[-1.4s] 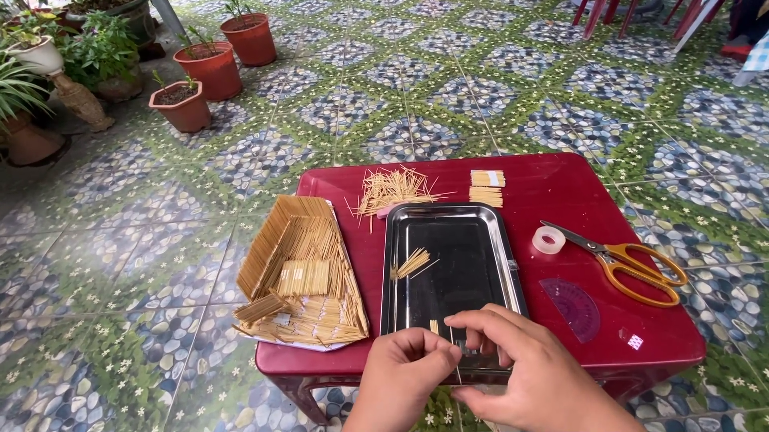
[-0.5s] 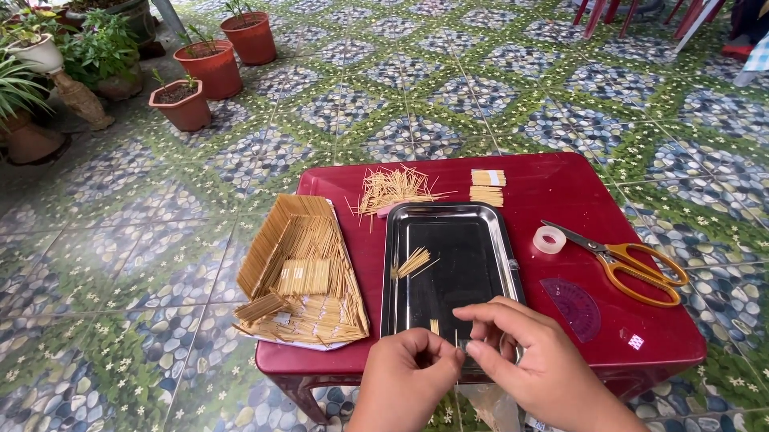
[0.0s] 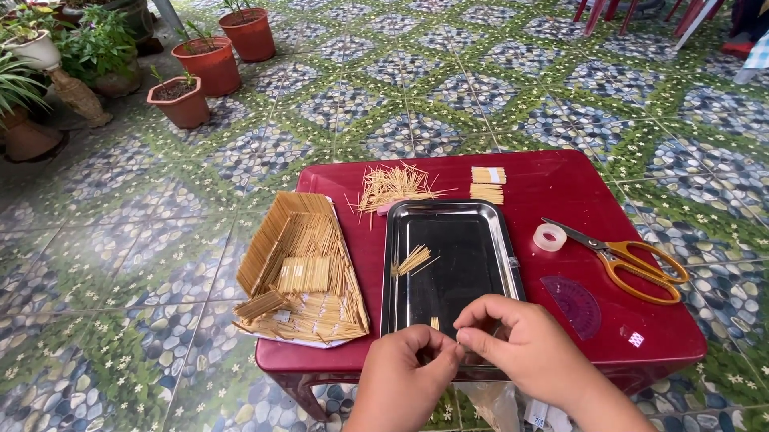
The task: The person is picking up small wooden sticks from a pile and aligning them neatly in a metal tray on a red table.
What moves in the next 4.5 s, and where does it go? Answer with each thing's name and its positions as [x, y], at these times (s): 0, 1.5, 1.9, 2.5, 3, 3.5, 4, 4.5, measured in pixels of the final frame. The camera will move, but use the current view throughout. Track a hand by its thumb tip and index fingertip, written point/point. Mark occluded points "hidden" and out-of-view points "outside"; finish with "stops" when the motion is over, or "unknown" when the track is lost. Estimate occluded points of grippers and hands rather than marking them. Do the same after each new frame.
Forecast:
thin wooden stick: [459, 344] [443, 340] stops
left hand: [459, 348]/[453, 364] [428, 370]/[432, 356] [440, 379]/[446, 361] [440, 388]/[442, 377] [440, 389]/[443, 379] [440, 390]/[438, 381] [441, 389]/[440, 378] [447, 391]/[448, 374]
right hand: [460, 335]/[458, 333] [444, 332]/[440, 318] [443, 331]/[438, 319] [442, 330]/[436, 322] [441, 331]/[435, 323] [440, 329]/[434, 322] [442, 332]/[435, 322] [460, 323]/[440, 326]

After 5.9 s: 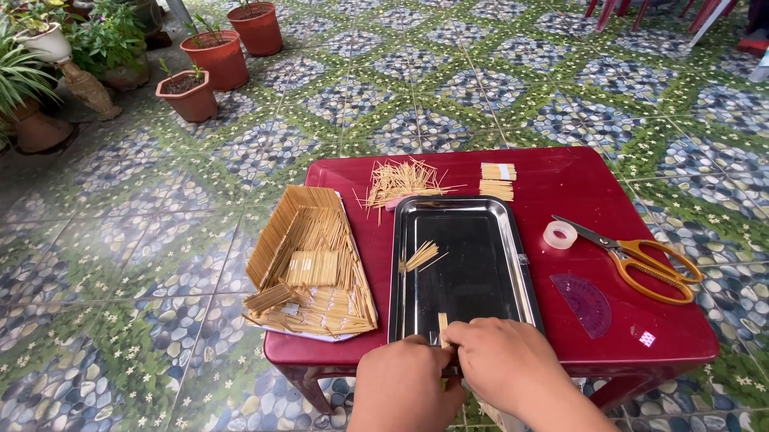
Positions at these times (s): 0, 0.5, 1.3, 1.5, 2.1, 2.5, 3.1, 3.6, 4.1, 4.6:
right hand: [471, 345]/[461, 358] [465, 348]/[462, 365] [467, 346]/[453, 362] [470, 341]/[446, 342] [472, 338]/[448, 334] [469, 331]/[446, 324] [467, 335]/[449, 328] [471, 336]/[461, 336] [472, 330]/[448, 322] [472, 322]/[446, 318]

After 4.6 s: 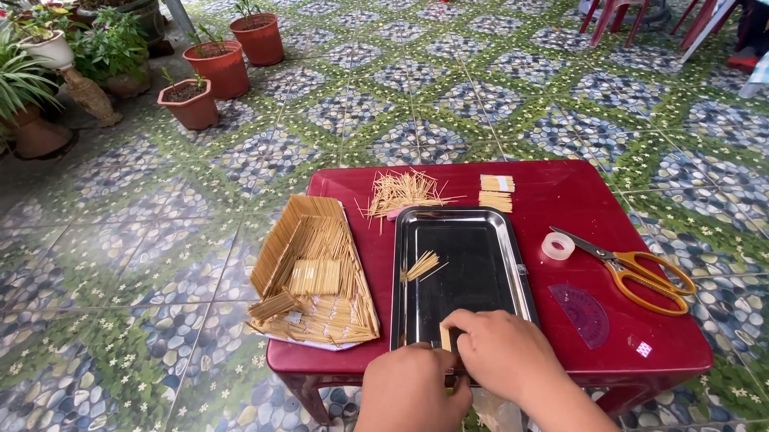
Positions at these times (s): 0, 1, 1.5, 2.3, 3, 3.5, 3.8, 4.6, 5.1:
thin wooden stick: [434, 272] [432, 284] [470, 322] [474, 348] [466, 343] stops
left hand: [459, 386]/[445, 385] [452, 364]/[443, 374] [453, 336]/[458, 331] [477, 351]/[474, 355] [468, 340]/[466, 345] [468, 343]/[464, 352] stops
right hand: [473, 332]/[447, 328] [451, 291]/[462, 295] [486, 343]/[495, 352] [477, 338]/[479, 352] [468, 381]/[460, 316] stops

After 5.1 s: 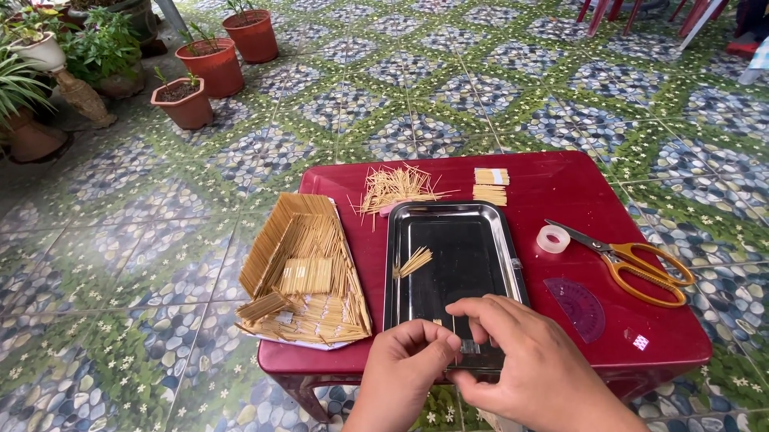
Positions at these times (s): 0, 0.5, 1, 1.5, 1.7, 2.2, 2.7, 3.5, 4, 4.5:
left hand: [459, 340]/[454, 349] [457, 339]/[454, 350] [455, 339]/[454, 348] [454, 340]/[451, 352] [454, 342]/[452, 356] [456, 347]/[456, 358] [430, 354]/[435, 352] [434, 379]/[437, 370] [437, 388]/[434, 387] [438, 390]/[435, 388]
right hand: [464, 377]/[451, 315] [462, 378]/[450, 314] [461, 378]/[451, 312] [463, 352]/[451, 308] [467, 334]/[453, 317] [459, 337]/[454, 332] [460, 336]/[459, 330] [451, 331]/[449, 327] [448, 331]/[444, 326] [447, 331]/[443, 329]

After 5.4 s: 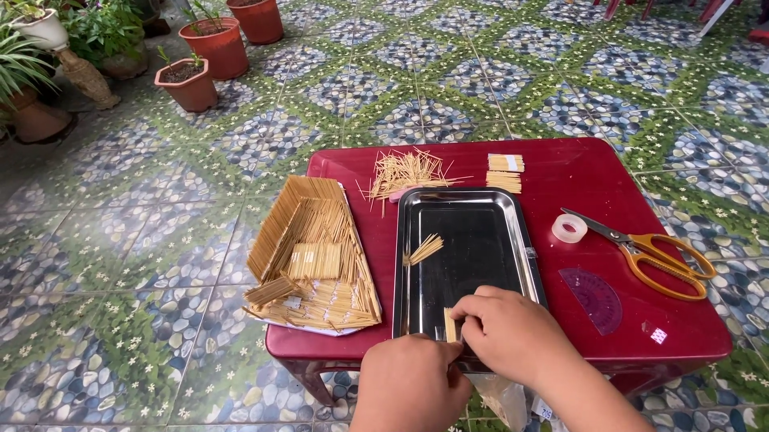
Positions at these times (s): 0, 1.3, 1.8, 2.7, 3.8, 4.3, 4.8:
right hand: [472, 316]/[453, 323] [473, 341]/[475, 361] [470, 344]/[466, 360] [477, 326]/[454, 319] [476, 327]/[450, 314] [477, 329]/[451, 317] [477, 322]/[450, 312]

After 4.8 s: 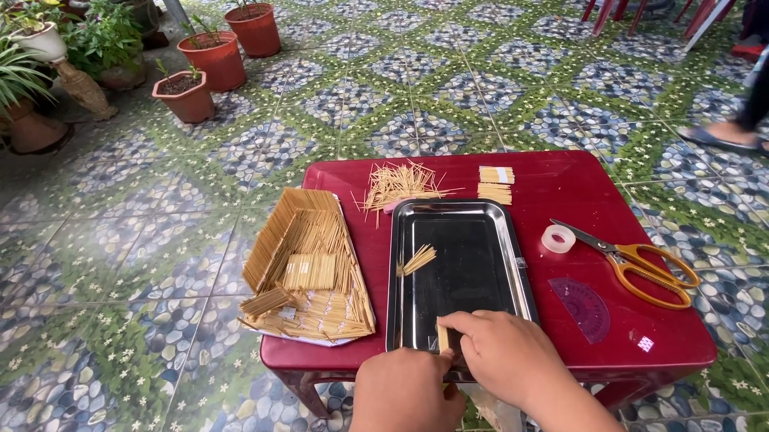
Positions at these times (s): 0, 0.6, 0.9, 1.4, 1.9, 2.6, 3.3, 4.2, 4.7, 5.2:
left hand: [451, 394]/[444, 379] [448, 395]/[445, 373] [449, 394]/[442, 381] [446, 396]/[444, 382] [450, 393]/[444, 379] [452, 388]/[447, 367] [475, 371]/[458, 379] [456, 341]/[453, 337] [459, 347]/[454, 349] [461, 347]/[457, 345]
right hand: [469, 332]/[442, 322] [471, 339]/[443, 326] [470, 337]/[443, 326] [472, 338]/[444, 326] [469, 337]/[441, 332] [470, 333]/[443, 324] [439, 266]/[442, 268] [459, 273]/[458, 278] [441, 251]/[433, 258] [440, 249]/[435, 252]

